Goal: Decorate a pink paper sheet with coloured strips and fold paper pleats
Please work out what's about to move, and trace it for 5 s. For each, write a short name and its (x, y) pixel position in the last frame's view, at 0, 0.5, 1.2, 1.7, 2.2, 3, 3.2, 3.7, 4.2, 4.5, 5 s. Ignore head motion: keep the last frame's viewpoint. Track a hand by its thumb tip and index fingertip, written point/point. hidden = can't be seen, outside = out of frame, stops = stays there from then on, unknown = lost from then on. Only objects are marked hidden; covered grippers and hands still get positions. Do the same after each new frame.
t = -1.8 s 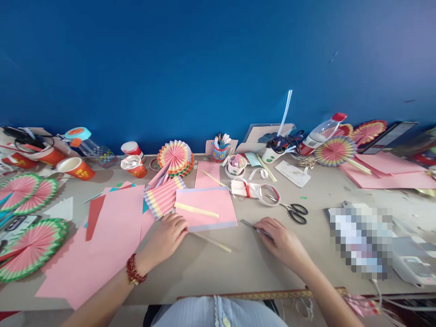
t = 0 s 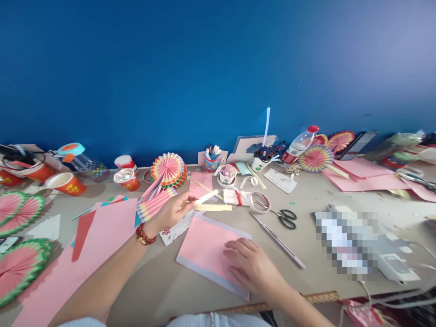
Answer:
pink paper sheet with lavender borders: (214, 253) (217, 264) stops
yellow paper strip: (213, 208) (208, 197) (202, 198) stops
thin white tape roll: (260, 202) (260, 202) (268, 193) (222, 228) (220, 227) (240, 228) (246, 228) (256, 228) stops
left hand: (194, 203)/(198, 201) (193, 199)/(199, 197) (199, 267)/(207, 254) (205, 238)/(206, 234) (205, 236)/(201, 239) (181, 239)/(182, 243) (180, 236)/(181, 241) stops
right hand: (233, 267)/(224, 261) (254, 220)/(248, 213) (267, 203)/(265, 202) (226, 244)/(223, 246) (221, 245)/(220, 243) (251, 238)/(246, 239) (250, 237)/(247, 243) (248, 235)/(245, 241) stops

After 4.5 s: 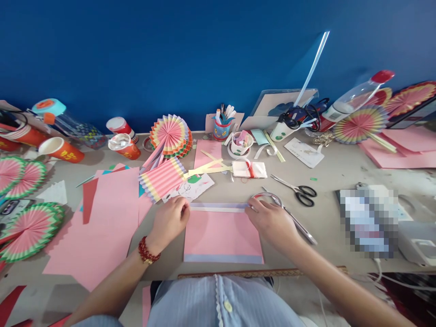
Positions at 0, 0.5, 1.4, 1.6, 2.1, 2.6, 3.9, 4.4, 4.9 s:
right hand: (257, 211)/(253, 216) (258, 211)/(252, 215) (257, 211)/(252, 214) (257, 211)/(252, 214) (257, 210)/(252, 212) (257, 210)/(251, 212) (252, 206)/(250, 208) (251, 206)/(249, 206) (261, 210)/(261, 206)

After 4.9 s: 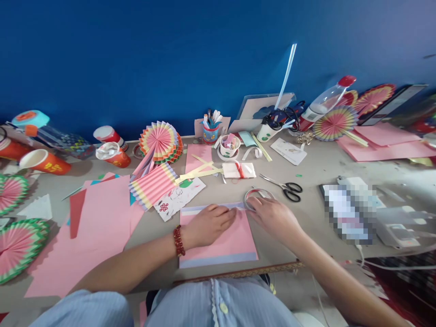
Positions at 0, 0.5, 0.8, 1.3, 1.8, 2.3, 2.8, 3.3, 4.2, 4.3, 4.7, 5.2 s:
thin white tape roll: (259, 200) (262, 202) (262, 202) (269, 205) (274, 211) (244, 219) (260, 230) (267, 236) stops
left hand: (226, 226)/(236, 219) (230, 225)/(234, 220) (234, 229)/(236, 220) (237, 234)/(243, 216) (237, 227)/(241, 221) (231, 223)/(227, 225) (204, 225)/(200, 230) (182, 245)/(179, 252) (180, 254)/(179, 263) stops
right hand: (252, 209)/(252, 206) (255, 210)/(252, 211) (254, 209)/(253, 213) (259, 213)/(255, 213) (275, 218)/(267, 212) (243, 229)/(233, 226) (254, 233)/(245, 215) (270, 249)/(266, 252) (265, 250)/(260, 256) (266, 251)/(261, 257) stops

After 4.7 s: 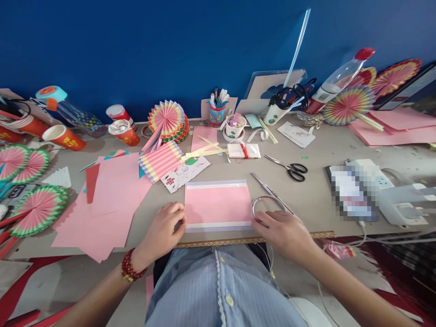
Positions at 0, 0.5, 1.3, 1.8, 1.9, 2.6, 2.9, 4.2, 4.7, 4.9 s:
thin white tape roll: (266, 208) (267, 209) (267, 209) (267, 210) (268, 210) (267, 209) (272, 209) (277, 216) (286, 210) (292, 190)
left hand: (184, 220)/(184, 226) (184, 221)/(185, 226) (185, 221)/(185, 226) (183, 222)/(185, 226) (183, 223)/(184, 226) (235, 240)/(244, 235) (239, 251)/(251, 234) (246, 259)/(249, 234) (246, 257)/(251, 237) (247, 254)/(254, 235)
right hand: (266, 220)/(262, 227) (265, 221)/(261, 228) (262, 223)/(259, 228) (265, 224)/(258, 227) (265, 223)/(258, 226) (257, 220)/(256, 222) (266, 221)/(263, 218) (267, 227)/(262, 229) (286, 220)/(281, 215) (287, 199)/(286, 184)

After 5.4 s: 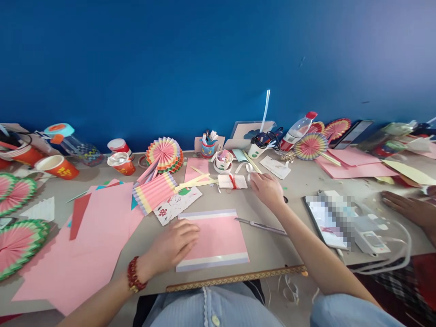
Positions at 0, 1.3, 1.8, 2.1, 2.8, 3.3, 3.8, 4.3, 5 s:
pink paper sheet with lavender borders: (211, 239) (209, 231) (210, 233) (211, 232) (211, 232) (211, 232) (218, 231) stops
left hand: (195, 243)/(202, 241) (187, 250)/(189, 221) (183, 253)/(186, 224) (182, 243)/(183, 220) (180, 224)/(180, 213) (183, 219)/(181, 213) (186, 212)/(187, 214) (188, 214)/(186, 218) (188, 217)/(189, 222)
right hand: (254, 181)/(250, 175) (216, 230)/(212, 207) (216, 233)/(212, 208) (216, 220)/(210, 202) (202, 223)/(195, 216) (205, 222)/(197, 214) (200, 216)/(193, 201) (198, 207)/(195, 206) (193, 214)/(191, 215)

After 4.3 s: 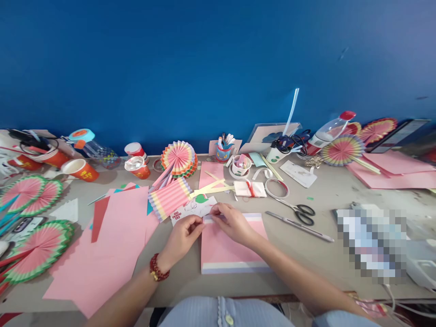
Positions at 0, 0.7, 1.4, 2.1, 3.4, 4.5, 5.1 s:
left hand: (204, 224)/(202, 228) (204, 227)/(205, 232) (204, 228)/(205, 233) (205, 229)/(206, 235) (206, 231)/(208, 235) (206, 231)/(208, 236) (206, 230)/(206, 233)
right hand: (215, 216)/(212, 216) (210, 225)/(208, 226) (212, 226)/(208, 228) (214, 228)/(210, 229) (216, 228)/(212, 230) stops

